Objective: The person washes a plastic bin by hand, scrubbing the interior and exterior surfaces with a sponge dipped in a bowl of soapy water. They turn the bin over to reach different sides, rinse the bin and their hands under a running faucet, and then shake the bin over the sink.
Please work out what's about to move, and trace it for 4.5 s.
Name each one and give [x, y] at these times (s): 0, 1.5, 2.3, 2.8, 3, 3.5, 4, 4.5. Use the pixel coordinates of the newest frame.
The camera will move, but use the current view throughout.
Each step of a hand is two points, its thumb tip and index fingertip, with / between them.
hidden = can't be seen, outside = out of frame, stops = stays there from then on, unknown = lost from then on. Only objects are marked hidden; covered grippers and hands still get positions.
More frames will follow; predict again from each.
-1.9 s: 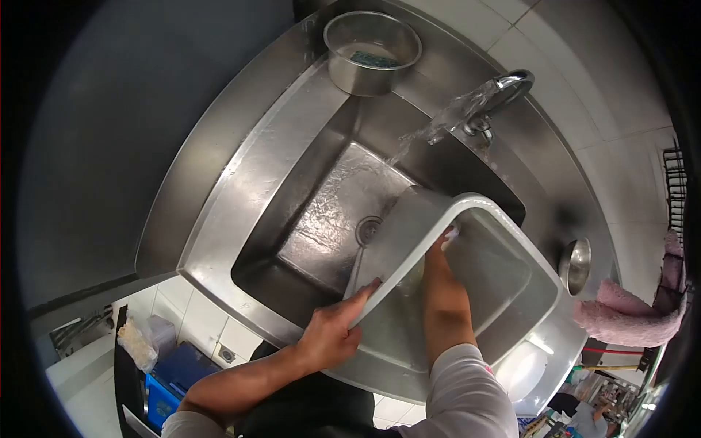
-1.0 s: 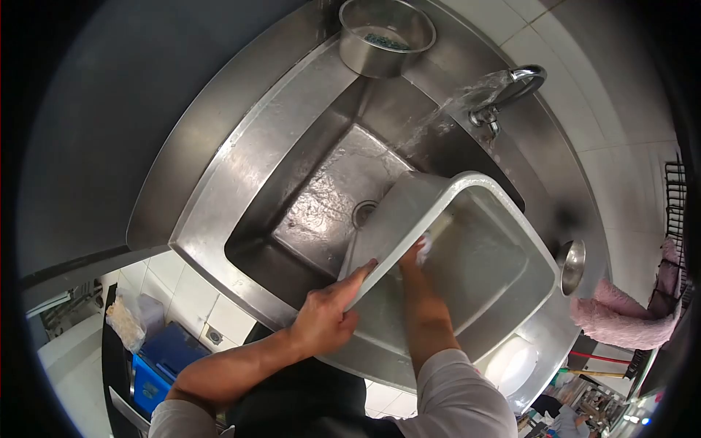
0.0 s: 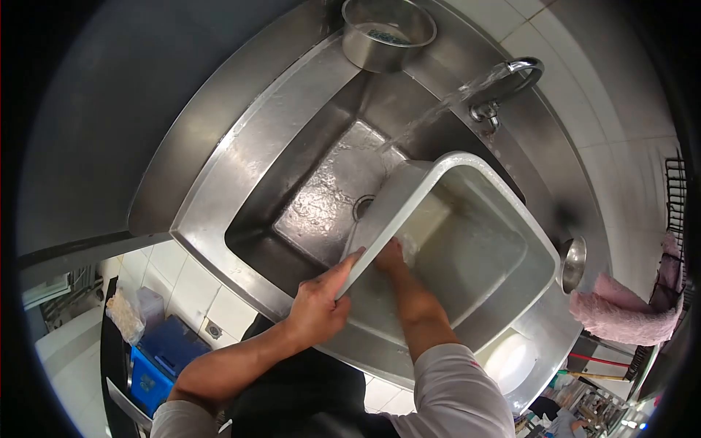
gray plastic bin: [444, 263] [439, 282] [442, 289] [457, 299] [445, 287] [460, 257] [492, 275] [478, 299]
blue sponge: [405, 247] hidden [390, 352] [462, 345] [528, 376] [513, 368] [511, 364] [512, 360]
left hand: [340, 295]/[355, 249] [352, 284]/[367, 240] [361, 276]/[374, 231] [368, 338]/[394, 316] [341, 362]/[362, 347] [374, 328]/[371, 321] [430, 354]/[420, 348] [497, 303]/[532, 229]
right hand: [374, 252]/[375, 242] [346, 308]/[340, 293] [396, 358]/[383, 338] [466, 362]/[467, 336] [524, 388]/[536, 367] [514, 378]/[522, 361] [510, 375]/[519, 358] [508, 372]/[518, 356]

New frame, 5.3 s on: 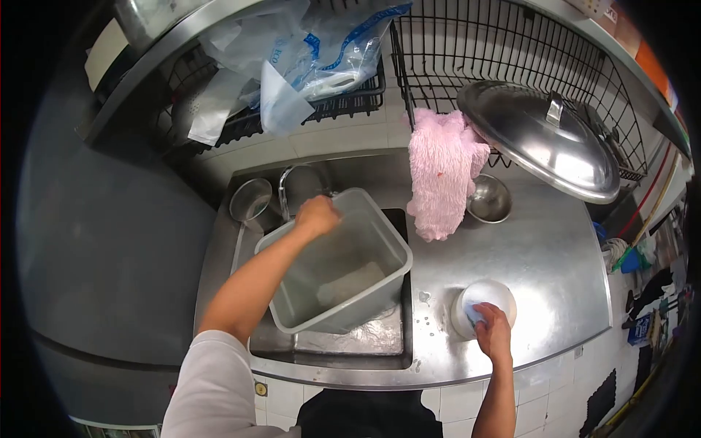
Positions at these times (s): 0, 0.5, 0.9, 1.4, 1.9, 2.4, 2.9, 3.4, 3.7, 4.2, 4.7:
gray plastic bin: [335, 263] [335, 263] [335, 263] [336, 263] [316, 282] [327, 286] [334, 290] [319, 281] [319, 278] [329, 286] [329, 288]
blue sponge: [474, 314] [472, 313] [472, 312] [472, 311] [474, 313] [474, 311] [420, 299] [324, 216] [322, 294] [348, 318] [364, 324]
left hand: [338, 214]/[331, 218] [339, 195]/[341, 203] [337, 188]/[341, 193] [359, 313]/[351, 298] [319, 293]/[316, 286] [314, 295]/[316, 284] [314, 289]/[314, 282] [311, 289]/[303, 274] [309, 288]/[301, 274] [309, 286]/[307, 273] [309, 294]/[309, 276]
right hand: [482, 323]/[479, 306] [480, 322]/[476, 304] [481, 322]/[476, 305] [480, 321]/[476, 303] [481, 321]/[477, 304] [473, 320]/[475, 301] [424, 309]/[424, 288] [318, 233]/[317, 213] [322, 302]/[317, 279] [346, 328]/[351, 306] [360, 333]/[362, 316]

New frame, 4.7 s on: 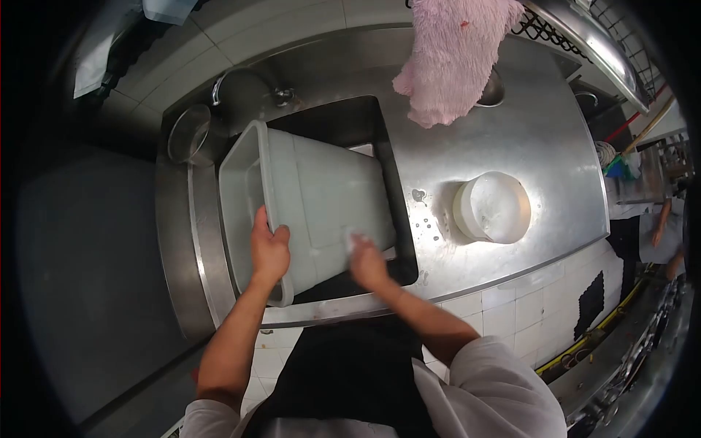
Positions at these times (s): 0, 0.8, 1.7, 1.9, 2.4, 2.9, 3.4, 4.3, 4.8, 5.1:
gray plastic bin: [305, 210] [307, 207] [310, 201] [305, 203] [287, 226] [246, 261] [248, 263] [251, 265] [268, 255] [267, 251]
blue sponge: [355, 241] [354, 244] [323, 245] [365, 218] [373, 181] [317, 200] [324, 165] [277, 178] [215, 265] [208, 254]
left hand: [282, 225]/[276, 201] [281, 226]/[281, 206] [284, 198]/[287, 189] [284, 186]/[284, 177] [260, 273]/[261, 245] [221, 335]/[222, 306] [236, 343]/[240, 323] [234, 343]/[237, 325] [233, 324]/[237, 306] [235, 321]/[239, 301]
right hand: [353, 252]/[351, 231] [355, 250]/[347, 237] [334, 258]/[324, 235] [354, 229]/[350, 207] [358, 199]/[361, 173] [310, 221]/[309, 192] [314, 187]/[312, 159] [282, 190]/[258, 170] [229, 288]/[198, 268] [228, 276]/[198, 252]

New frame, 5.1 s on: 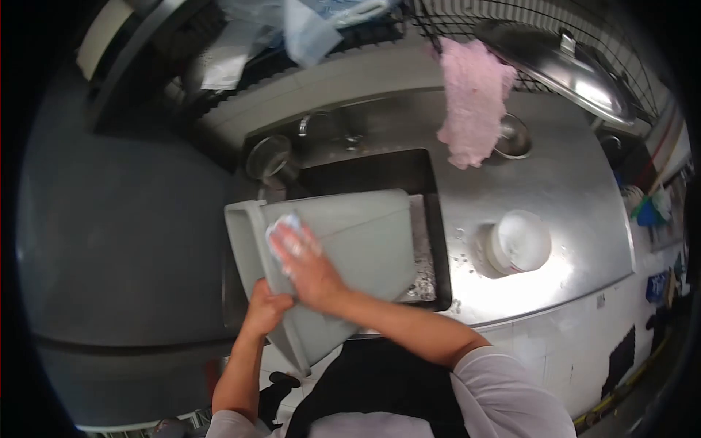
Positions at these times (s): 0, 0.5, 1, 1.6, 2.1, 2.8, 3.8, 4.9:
gray plastic bin: [323, 265] [315, 264] [314, 267] [327, 264] [324, 262] [318, 257] [348, 236] [349, 224]
blue sponge: [287, 235] [364, 216] [319, 203] [292, 206] [405, 249] [358, 263] [391, 253] [524, 250]
left hand: [290, 299]/[298, 284] [283, 313]/[290, 293] [285, 310]/[292, 294] [285, 298]/[294, 280] [271, 285]/[280, 267] [266, 321]/[277, 306] [282, 284]/[292, 261] [245, 297]/[253, 267]
right hand: [297, 258]/[281, 230] [360, 232]/[365, 206] [327, 220]/[320, 197] [301, 234]/[287, 205] [400, 249]/[402, 240] [359, 284]/[357, 262] [410, 260]/[395, 239] [529, 252]/[522, 244]

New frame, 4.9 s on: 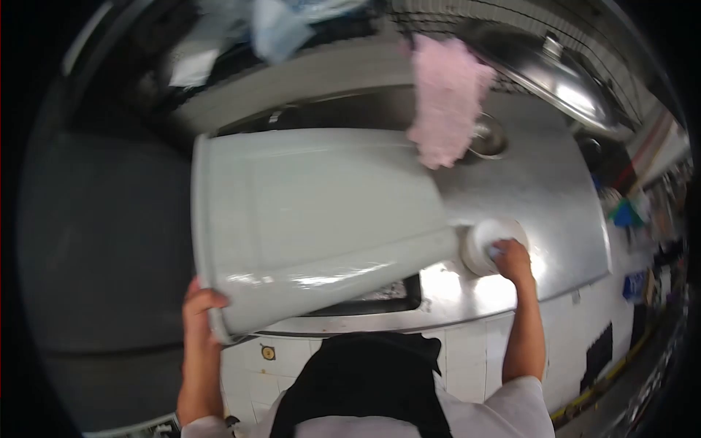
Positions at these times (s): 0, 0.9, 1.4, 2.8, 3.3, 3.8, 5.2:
gray plastic bin: [315, 224] [330, 234] [326, 225] [330, 221] [325, 224] [328, 222] [304, 231]
blue sponge: [496, 251] [501, 249] [475, 224] [310, 217] [317, 208] [296, 199] [369, 163]
left hand: [212, 298]/[220, 267] [233, 301]/[246, 274] [241, 270]/[246, 259] [268, 273]/[273, 269] [266, 274]/[272, 271] [269, 272]/[274, 270] [260, 279]/[264, 271]
right hand: [501, 252]/[495, 244] [502, 250]/[499, 239] [491, 236]/[482, 209] [320, 232]/[308, 213] [328, 218]/[316, 199] [303, 211]/[291, 198] [373, 178]/[360, 159]

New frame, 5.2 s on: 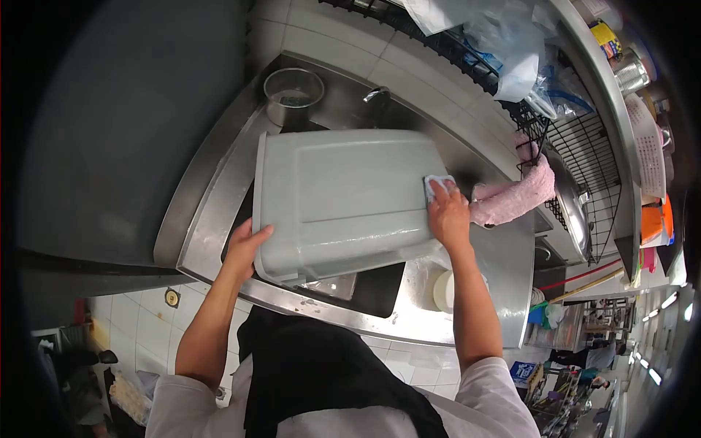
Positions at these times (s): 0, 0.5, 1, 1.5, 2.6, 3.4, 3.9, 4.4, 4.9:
gray plastic bin: [348, 206] [347, 200] [325, 230] [320, 234] [320, 236] [320, 240] [317, 240] [321, 241] [323, 237]
blue sponge: [438, 187] [436, 177] [417, 213] [368, 231] [296, 184] [387, 236] [391, 227] [286, 189] [274, 172]
left hand: [271, 229]/[273, 221] [272, 212]/[272, 207] [288, 159]/[258, 155] [290, 164]/[273, 165] [277, 190]/[265, 190] [275, 187]/[268, 192] [275, 188]/[266, 190] [272, 183]/[273, 190] [267, 227]/[254, 222]
right hand: [433, 200]/[433, 179] [439, 188]/[439, 166] [407, 231]/[414, 204] [366, 251]/[361, 227] [303, 203]/[294, 181] [370, 246]/[381, 226] [377, 233]/[384, 215] [285, 211]/[283, 190] [274, 186]/[275, 164]

